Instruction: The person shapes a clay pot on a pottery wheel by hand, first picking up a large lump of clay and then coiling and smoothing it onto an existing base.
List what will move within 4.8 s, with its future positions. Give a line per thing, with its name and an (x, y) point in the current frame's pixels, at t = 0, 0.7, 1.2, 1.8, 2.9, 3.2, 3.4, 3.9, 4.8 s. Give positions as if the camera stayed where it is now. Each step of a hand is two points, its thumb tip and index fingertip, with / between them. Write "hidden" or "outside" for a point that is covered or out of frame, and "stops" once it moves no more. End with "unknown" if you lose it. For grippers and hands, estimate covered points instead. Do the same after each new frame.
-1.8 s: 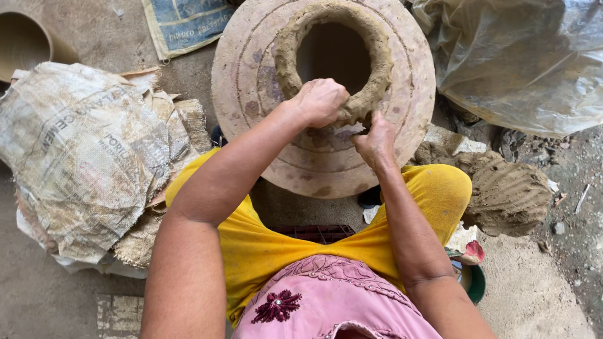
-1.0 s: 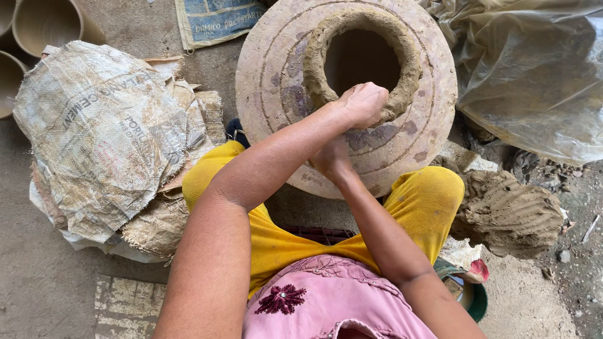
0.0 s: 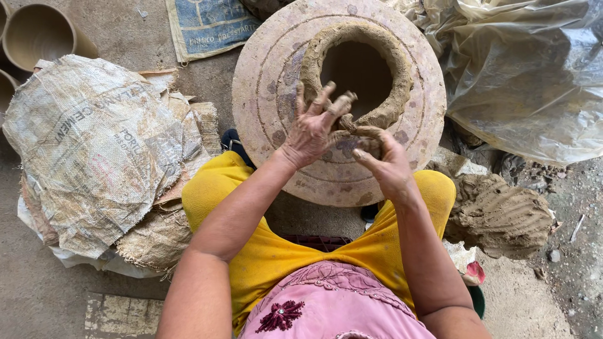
left hand: (339, 118)/(356, 106) (337, 110)/(351, 103) (338, 118)/(346, 108) (342, 105)/(336, 58) (369, 129)/(396, 76) (367, 127)/(365, 86) (342, 133)/(354, 121) (371, 120)/(361, 117) (394, 101)/(384, 81)
right hand: (354, 152)/(355, 132) (375, 145)/(409, 122) (369, 159)/(402, 147) (371, 156)/(406, 142) (374, 146)/(409, 136) (383, 137)/(419, 120) (397, 118)/(413, 96) (371, 144)/(379, 133) (309, 229)/(321, 227)

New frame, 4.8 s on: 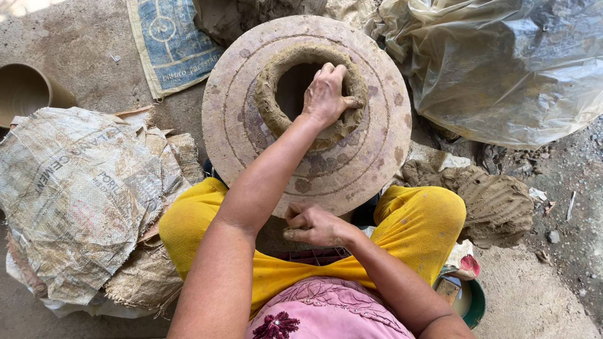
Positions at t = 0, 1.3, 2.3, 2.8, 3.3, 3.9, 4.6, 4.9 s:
left hand: (355, 103)/(342, 86) (315, 156)/(290, 108) (314, 156)/(278, 107) (316, 142)/(281, 98) (329, 74)/(322, 27) (334, 73)/(345, 10) (329, 70)/(346, 23) (333, 57)/(355, 15)
right hand: (286, 237)/(299, 235) (345, 133)/(347, 111) (338, 140)/(349, 108) (367, 152)/(387, 129) (349, 191)/(361, 169) (328, 210)/(340, 196) (347, 168)/(358, 144) (334, 182)/(349, 179)

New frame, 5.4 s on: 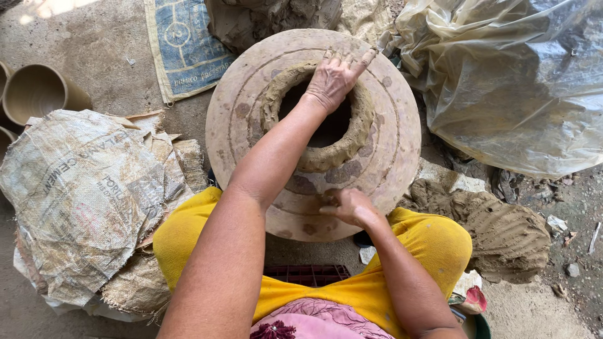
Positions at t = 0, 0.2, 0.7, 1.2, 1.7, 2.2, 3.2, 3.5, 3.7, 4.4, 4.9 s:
left hand: (341, 75)/(373, 45) (348, 96)/(370, 44) (350, 74)/(384, 47) (355, 81)/(385, 61) (351, 90)/(361, 75) (350, 107)/(348, 73) (356, 85)/(367, 72) (346, 106)/(344, 62) (344, 95)/(351, 74) (344, 90)/(376, 59) (340, 95)/(367, 53)
right hand: (321, 214)/(325, 196) (361, 177)/(370, 152) (322, 214)/(336, 199) (348, 181)/(365, 161) (337, 203)/(348, 179) (345, 200)/(353, 176) (345, 194)/(356, 171) (337, 202)/(349, 178) (330, 212)/(341, 193) (342, 195)/(353, 176) (335, 202)/(348, 181)

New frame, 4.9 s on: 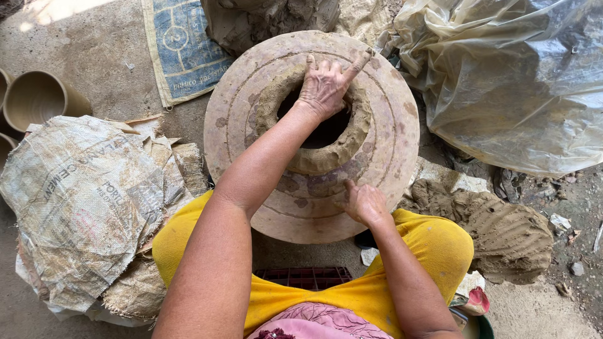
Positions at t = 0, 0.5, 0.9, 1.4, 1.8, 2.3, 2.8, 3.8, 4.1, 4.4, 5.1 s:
round pottery wheel: (312, 137) (315, 138) (311, 136) (310, 136) (314, 137) (311, 134) (310, 136) (311, 136) (307, 135) (311, 138) (310, 123)
wet clay pot with coiled rim: (314, 120) (315, 121) (313, 117) (314, 119) (316, 120) (313, 115) (311, 120) (314, 119) (313, 118) (316, 122) (323, 102)
left hand: (338, 95)/(364, 53) (350, 81)/(385, 53) (339, 80)/(368, 57) (334, 96)/(351, 46) (339, 76)/(375, 46) (340, 76)/(373, 50) (335, 81)/(356, 50) (337, 77)/(369, 46) (320, 78)/(349, 42) (319, 68)/(343, 35) (301, 95)/(289, 56)
right hand: (335, 202)/(348, 181) (322, 218)/(329, 198) (348, 193)/(353, 177) (329, 208)/(340, 182) (321, 214)/(328, 190) (344, 193)/(355, 177) (322, 216)/(343, 209) (326, 205)/(334, 182) (328, 204)/(334, 179) (329, 207)/(333, 181) (366, 139)/(390, 129)

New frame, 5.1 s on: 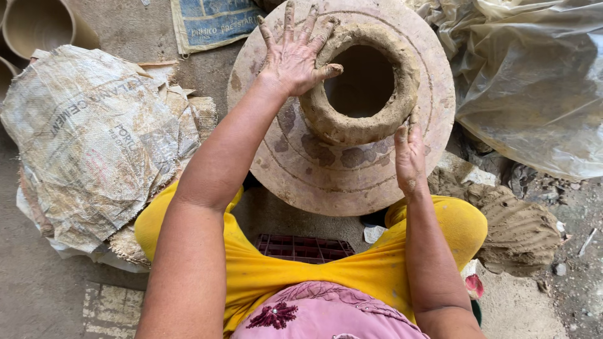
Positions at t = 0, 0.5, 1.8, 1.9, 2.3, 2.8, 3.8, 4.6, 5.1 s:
round pottery wheel: (341, 104) (332, 129) (338, 109) (341, 109) (337, 110) (335, 110) (336, 109) (338, 104) (340, 109)
wet clay pot with coiled rim: (359, 83) (350, 112) (349, 90) (351, 90) (347, 92) (347, 92) (348, 89) (351, 83) (360, 88)
left hand: (337, 73)/(329, 28) (248, 116)/(208, 99) (348, 233)/(347, 236) (347, 230)/(348, 237) (347, 234)/(344, 236) (347, 234)/(344, 236) (246, 146)/(230, 153) (229, 134)/(214, 140) (232, 132)/(222, 137)
right hand: (401, 127)/(420, 120) (420, 94)/(422, 87) (410, 101)/(413, 95) (411, 102)/(415, 96) (410, 102)/(414, 95) (406, 104)/(409, 98) (407, 103)/(410, 98) (406, 102)/(410, 100) (429, 104)/(439, 94)

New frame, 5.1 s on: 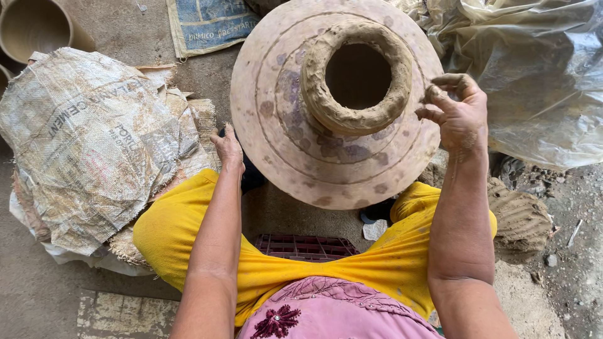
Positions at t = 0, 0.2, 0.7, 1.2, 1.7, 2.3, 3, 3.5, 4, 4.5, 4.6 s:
round pottery wheel: (337, 100) (338, 97) (340, 95) (339, 101) (323, 79) (323, 79) (323, 79) (329, 103) (327, 87) (320, 87) (320, 84)
wet clay pot with coiled rim: (356, 79) (359, 75) (360, 76) (354, 82) (332, 53) (332, 53) (332, 53) (346, 83) (350, 78) (342, 77) (341, 75)
left hand: (228, 123)/(217, 129) (229, 123)/(220, 126) (230, 122)/(224, 125) (250, 148)/(234, 150) (239, 114)/(233, 111) (281, 179)/(284, 165) (251, 138)/(237, 121) (244, 52)/(225, 50) (235, 90)/(225, 94) (228, 119)/(206, 123) (222, 99)/(203, 101)
right hand: (432, 93)/(442, 82) (410, 100)/(413, 87) (409, 99)/(406, 88) (349, 147)/(380, 112) (539, 269)/(543, 271) (412, 285)/(413, 283) (508, 234)/(501, 225) (295, 95)/(278, 61) (366, 48)/outside (370, 57)/(396, 2) (369, 58)/(394, 5)

